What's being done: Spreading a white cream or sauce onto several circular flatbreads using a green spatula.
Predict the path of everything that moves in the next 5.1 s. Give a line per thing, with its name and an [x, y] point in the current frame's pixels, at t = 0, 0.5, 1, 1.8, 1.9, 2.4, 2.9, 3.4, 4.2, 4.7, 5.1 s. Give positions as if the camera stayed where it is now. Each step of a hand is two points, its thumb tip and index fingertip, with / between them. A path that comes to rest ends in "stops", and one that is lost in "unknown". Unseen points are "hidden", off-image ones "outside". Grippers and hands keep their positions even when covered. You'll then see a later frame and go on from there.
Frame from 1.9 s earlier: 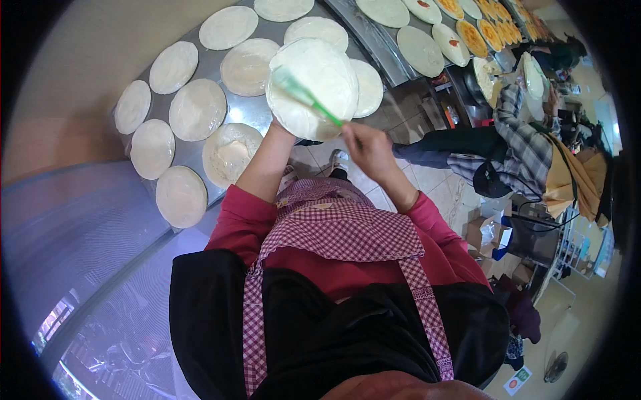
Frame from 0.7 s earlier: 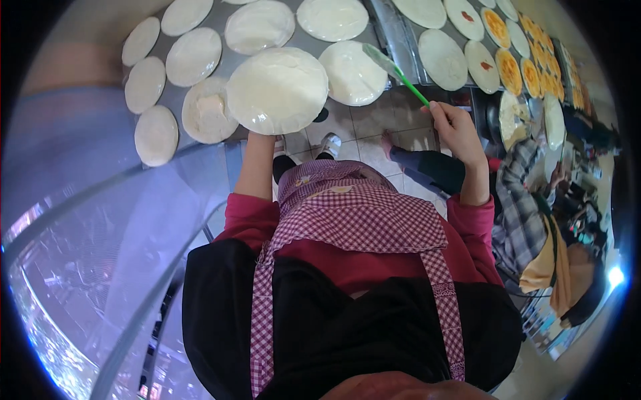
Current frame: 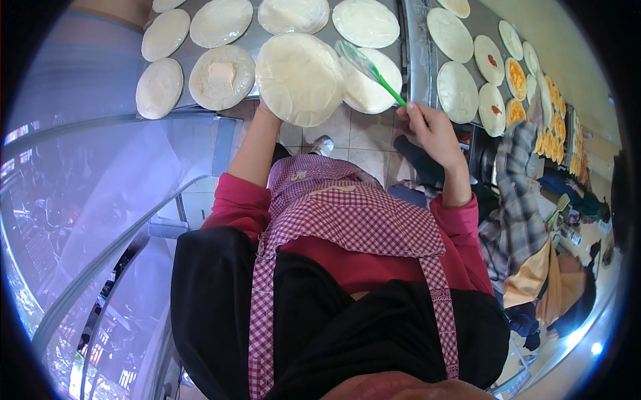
green spatula: [373, 73] [341, 38] [318, 79] [311, 84] [303, 85] [348, 75] [387, 67] [356, 64] [484, 88] [510, 97] [490, 98]
round flatbread: [299, 79] [321, 79] [281, 87] [280, 75] [287, 75] [359, 101] stops
round flatbread: [221, 78] [221, 78] [221, 78] [221, 78] [221, 78] [238, 74] [238, 85] [301, 67] [378, 52] [426, 52] [420, 52]
left hand: [272, 58]/[299, 47] [306, 47]/[332, 47] [244, 78]/[266, 61] [241, 88]/[250, 75] [245, 90]/[254, 80] [206, 106]/[217, 102] [214, 97]/[220, 81] [254, 69]/[284, 47] [435, 39]/[448, 40] [469, 49]/[495, 54] [454, 41]/[473, 41]
right hand: [410, 108]/[404, 112] [384, 54]/[388, 57] [367, 106]/[364, 112] [346, 114]/[339, 129] [337, 115]/[331, 130] [378, 108]/[367, 121] [406, 103]/[389, 113] [386, 99]/[386, 106] [492, 130]/[486, 137] [513, 134]/[508, 138] [497, 138]/[492, 139]

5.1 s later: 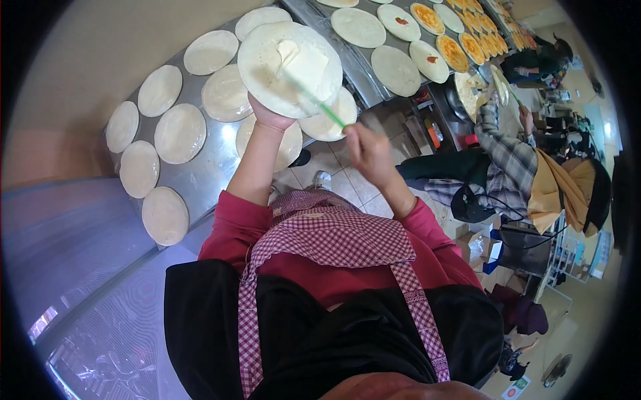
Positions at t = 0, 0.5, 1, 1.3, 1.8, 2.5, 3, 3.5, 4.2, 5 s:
green spatula: [314, 99] [295, 115] [286, 118] [289, 112] [280, 121] [316, 84] [312, 81] [318, 70] [284, 118] [303, 105]
round flatbread: [289, 70] [291, 75] [273, 68] [261, 64] [262, 70] [282, 66] [287, 71] [294, 72] [289, 76] [307, 88]
left hand: [254, 70]/[279, 50] [254, 69]/[284, 52] [238, 67]/[265, 47] [230, 68]/[256, 42] [234, 70]/[258, 49] [244, 69]/[271, 45] [248, 73]/[270, 49] [250, 74]/[275, 50] [252, 68]/[283, 50] [272, 72]/[304, 62]
right hand: [343, 136]/[344, 138] [333, 142]/[334, 143] [328, 146]/[332, 148] [325, 145]/[329, 148] [320, 148]/[323, 151] [341, 120]/[343, 129] [335, 116]/[338, 124] [341, 107]/[342, 115] [327, 137]/[332, 138] [352, 121]/[356, 116]

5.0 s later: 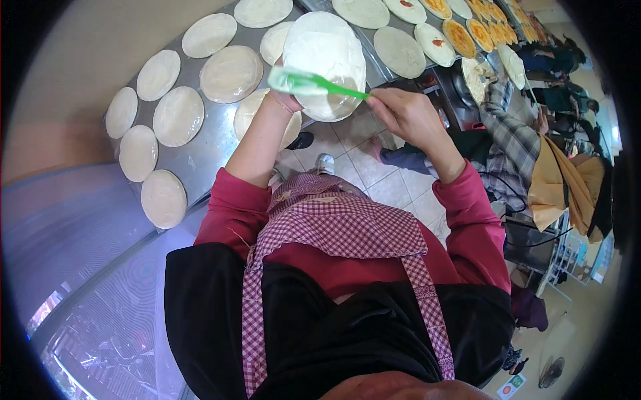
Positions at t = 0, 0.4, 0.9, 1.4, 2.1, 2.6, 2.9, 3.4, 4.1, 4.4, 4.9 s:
green spatula: [319, 84] [321, 96] [355, 76] [371, 76] [356, 77] [368, 53] [322, 86] [313, 86] [330, 61] [301, 92] [310, 90]
round flatbread: [324, 66] [317, 62] [287, 44] [295, 42] [305, 41] [306, 41] [312, 44] [309, 45] [317, 46] [306, 47] [307, 46]
left hand: [284, 47]/[320, 38] [270, 46]/[306, 30] [235, 43]/[264, 15] unknown
right hand: [372, 104]/[376, 98] [370, 114]/[374, 107] [384, 113]/[384, 116] [392, 112]/[391, 116] [386, 114]/[385, 115] [388, 93]/[383, 102] [356, 118]/[355, 124] [349, 121]/[350, 126] [356, 101]/[359, 106] [341, 122]/[347, 124] [354, 120]/[356, 122]

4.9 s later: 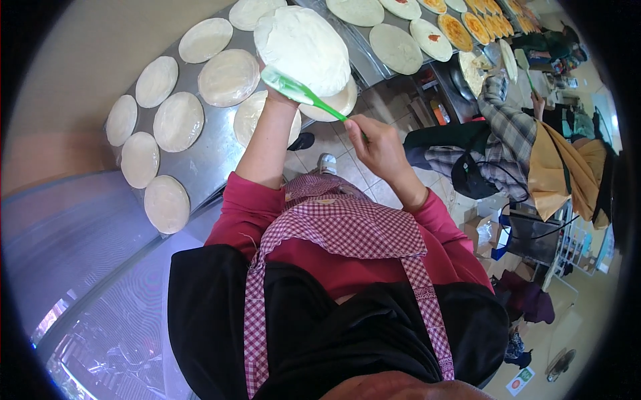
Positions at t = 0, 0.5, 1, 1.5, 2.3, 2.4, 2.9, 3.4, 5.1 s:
green spatula: [304, 95] [321, 79] [343, 75] [334, 85] [356, 91] [366, 83] [378, 66] [378, 77] [311, 77]
round flatbread: [301, 51] [325, 65] [308, 55] [291, 43] [294, 37] [296, 36] [305, 41] [301, 39] [322, 70]
left hand: [261, 46]/[293, 23] [279, 49]/[321, 36] [264, 41]/[295, 19] [248, 46]/[281, 19] [249, 37]/[285, 10] [251, 36]/[286, 9] [249, 44]/[288, 17] [248, 40]/[286, 12] [283, 52]/[315, 42]
right hand: [349, 124]/[352, 125] [371, 108]/[374, 105] [379, 114]/[381, 113] [362, 126]/[365, 129] [379, 130]/[379, 135] [387, 124]/[387, 128] [404, 107]/[403, 109] [399, 118]/[396, 120] [360, 103]/[366, 106]

